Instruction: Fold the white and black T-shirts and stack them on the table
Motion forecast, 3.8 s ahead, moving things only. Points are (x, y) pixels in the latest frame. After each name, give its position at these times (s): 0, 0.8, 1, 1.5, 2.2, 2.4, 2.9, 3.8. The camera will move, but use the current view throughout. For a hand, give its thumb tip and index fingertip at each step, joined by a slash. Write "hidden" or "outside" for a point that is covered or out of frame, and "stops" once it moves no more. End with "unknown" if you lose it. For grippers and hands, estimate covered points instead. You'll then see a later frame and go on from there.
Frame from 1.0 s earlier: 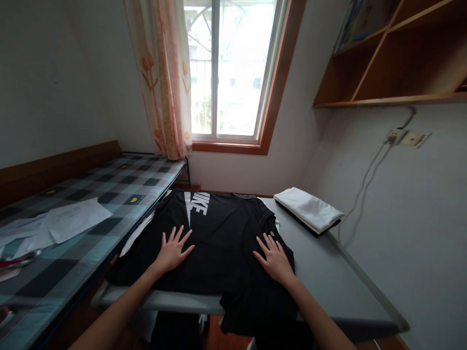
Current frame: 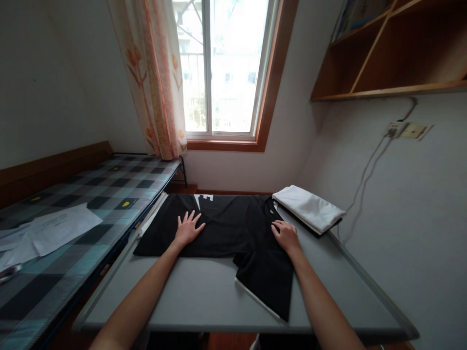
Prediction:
black Nike T-shirt: (223, 226) (221, 225) (221, 225) (221, 225) (222, 222) (219, 223) (216, 218) (216, 217)
unfolded white T-shirt: (151, 217) (150, 217) (150, 217) (150, 217) (150, 217) (149, 217) (246, 275) (256, 276)
left hand: (204, 224)/(201, 214) (202, 227)/(201, 218) (202, 228)/(200, 219) (203, 229)/(204, 222) (229, 242)/(227, 227) (198, 223)/(192, 214) (184, 218)/(183, 211) (232, 244)/(243, 243)
right hand: (273, 226)/(271, 224) (275, 231)/(272, 227) (277, 230)/(274, 229) (279, 230)/(275, 232) (274, 233)/(270, 229) (272, 228)/(268, 224) (265, 222)/(262, 220) (265, 225)/(262, 224)

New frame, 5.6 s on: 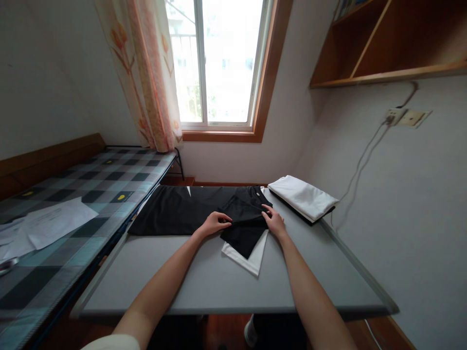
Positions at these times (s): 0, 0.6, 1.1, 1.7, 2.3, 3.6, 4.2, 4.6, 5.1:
black Nike T-shirt: (208, 206) (209, 205) (210, 210) (211, 218) (209, 223) (208, 224) (209, 207) (211, 208) (213, 208)
unfolded white T-shirt: (250, 261) (250, 261) (249, 264) (263, 298) (266, 303) stops
left hand: (231, 224)/(231, 222) (218, 211)/(221, 206) (196, 212)/(192, 203) (196, 228)/(191, 215) (154, 250)/(153, 245) (122, 262)/(129, 257) (150, 198)/(148, 201) (152, 200)/(152, 202) (167, 200)/(165, 196)
right hand: (262, 212)/(262, 205) (264, 211)/(265, 203) (260, 216)/(263, 207) (270, 234)/(272, 223) (284, 245)/(274, 234) (285, 238)/(280, 234) (269, 205)/(268, 204) (270, 210)/(269, 208) (269, 212)/(269, 208)

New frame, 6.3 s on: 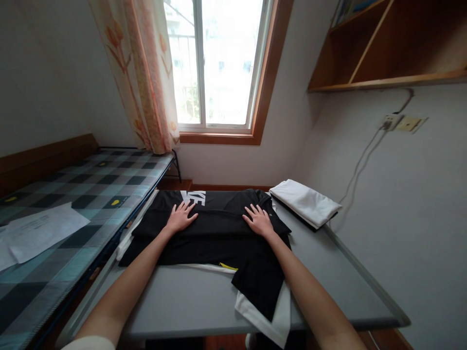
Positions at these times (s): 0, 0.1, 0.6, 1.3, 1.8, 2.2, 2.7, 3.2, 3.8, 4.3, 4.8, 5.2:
black Nike T-shirt: (216, 216) (216, 217) (215, 229) (216, 235) (216, 233) (215, 235) (212, 234) (212, 235) (213, 235) (215, 235) (208, 236) (208, 236)
black T-shirt with yellow mark: (209, 252) (209, 255) (205, 283) (204, 294) (206, 282) stops
unfolded white T-shirt: (276, 327) (278, 330) (195, 308) (194, 318) (97, 282) stops
right hand: (243, 216)/(245, 208) (243, 218)/(246, 209) (246, 235)/(247, 223) (262, 238)/(263, 227) (258, 212)/(258, 211) (254, 196)/(254, 195) (245, 188)/(246, 188) (246, 190)/(242, 189) (250, 195)/(248, 188) (261, 207)/(260, 201) (254, 211)/(254, 207) (252, 206)/(252, 202)

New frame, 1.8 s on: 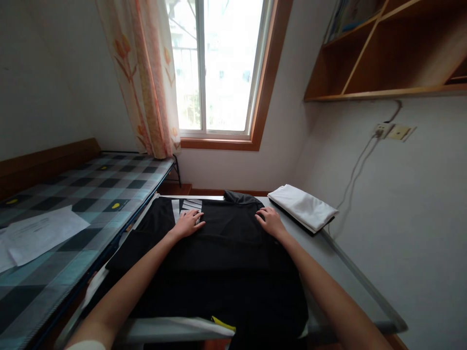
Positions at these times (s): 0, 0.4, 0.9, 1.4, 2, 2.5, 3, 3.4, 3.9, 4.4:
left hand: (204, 223)/(203, 215) (203, 220)/(204, 213) (203, 219)/(205, 213) (203, 219)/(205, 212) (203, 219)/(205, 213) (212, 213)/(213, 208) (226, 209)/(229, 202) (229, 211)/(232, 202) (218, 210)/(217, 201) (165, 203)/(167, 199)
right hand: (256, 216)/(256, 215) (253, 201)/(252, 199) (244, 193)/(245, 193) (245, 195)/(242, 194) (249, 199)/(246, 192) (259, 212)/(259, 206) (253, 215)/(253, 211) (250, 210)/(250, 206) (251, 213)/(254, 205) (261, 209)/(260, 207)

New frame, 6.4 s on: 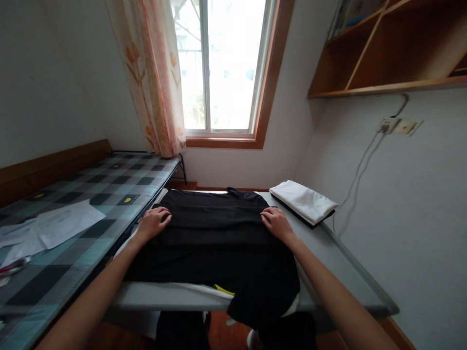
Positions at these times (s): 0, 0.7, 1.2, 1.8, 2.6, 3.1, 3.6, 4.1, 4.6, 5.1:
black Nike T-shirt: (215, 225) (220, 226) (217, 226) (215, 225) (216, 225) (231, 225) (233, 225) (235, 229) stops
left hand: (172, 218)/(172, 217) (194, 219)/(193, 209) (156, 212)/(152, 205) (162, 208)/(159, 205) (165, 209)/(165, 203) (216, 215)/(210, 210) (212, 223)/(205, 213) (207, 222)/(204, 224) (214, 225)/(210, 224) (213, 222)/(209, 222)
right hand: (261, 217)/(258, 216) (260, 218)/(265, 210) (265, 220)/(269, 212) stops

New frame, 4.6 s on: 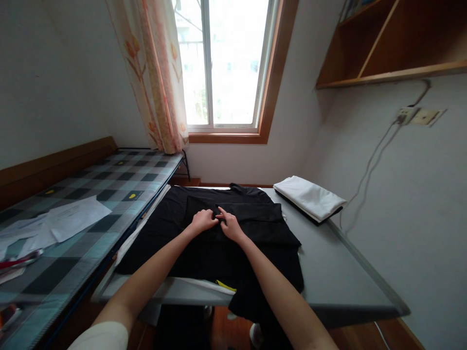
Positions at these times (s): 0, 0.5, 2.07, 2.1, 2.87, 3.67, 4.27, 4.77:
left hand: (216, 221)/(212, 220) (215, 218)/(212, 219) (191, 211)/(193, 203) (191, 211)/(194, 202) (203, 218)/(201, 207) (217, 217)/(217, 205) (217, 216)/(221, 208) (217, 216)/(220, 209)
right hand: (223, 223)/(216, 207) (228, 218)/(222, 207) (213, 227)/(211, 217) (214, 227)/(211, 217) (213, 226)/(212, 216) (231, 217)/(233, 210) unknown

